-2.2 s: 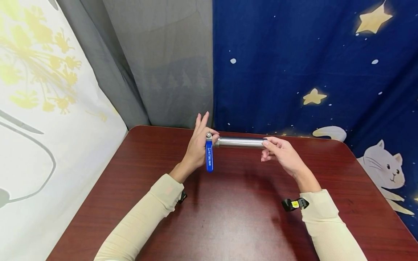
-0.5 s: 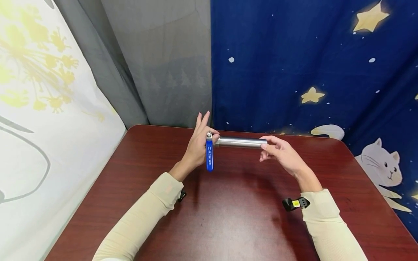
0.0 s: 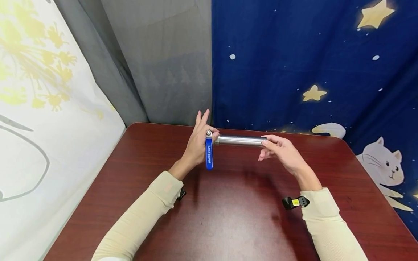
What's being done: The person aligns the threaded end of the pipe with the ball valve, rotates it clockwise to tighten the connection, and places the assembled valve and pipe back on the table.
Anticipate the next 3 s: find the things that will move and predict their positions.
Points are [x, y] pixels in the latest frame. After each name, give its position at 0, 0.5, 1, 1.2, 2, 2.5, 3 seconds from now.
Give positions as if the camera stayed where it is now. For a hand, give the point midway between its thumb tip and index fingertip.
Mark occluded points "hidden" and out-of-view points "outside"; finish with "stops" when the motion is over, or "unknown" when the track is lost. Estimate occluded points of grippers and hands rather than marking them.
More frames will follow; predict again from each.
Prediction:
ball valve with blue handle: [210, 145] [208, 146] [208, 146] [208, 146] [214, 150] [212, 154] [212, 158]
silver threaded metal pipe: [243, 140] [242, 141] [243, 142] [243, 142] [246, 147] [242, 151] [239, 155]
right hand: [257, 143] [255, 144] [258, 144] [258, 145] [256, 152] [253, 154] [251, 157]

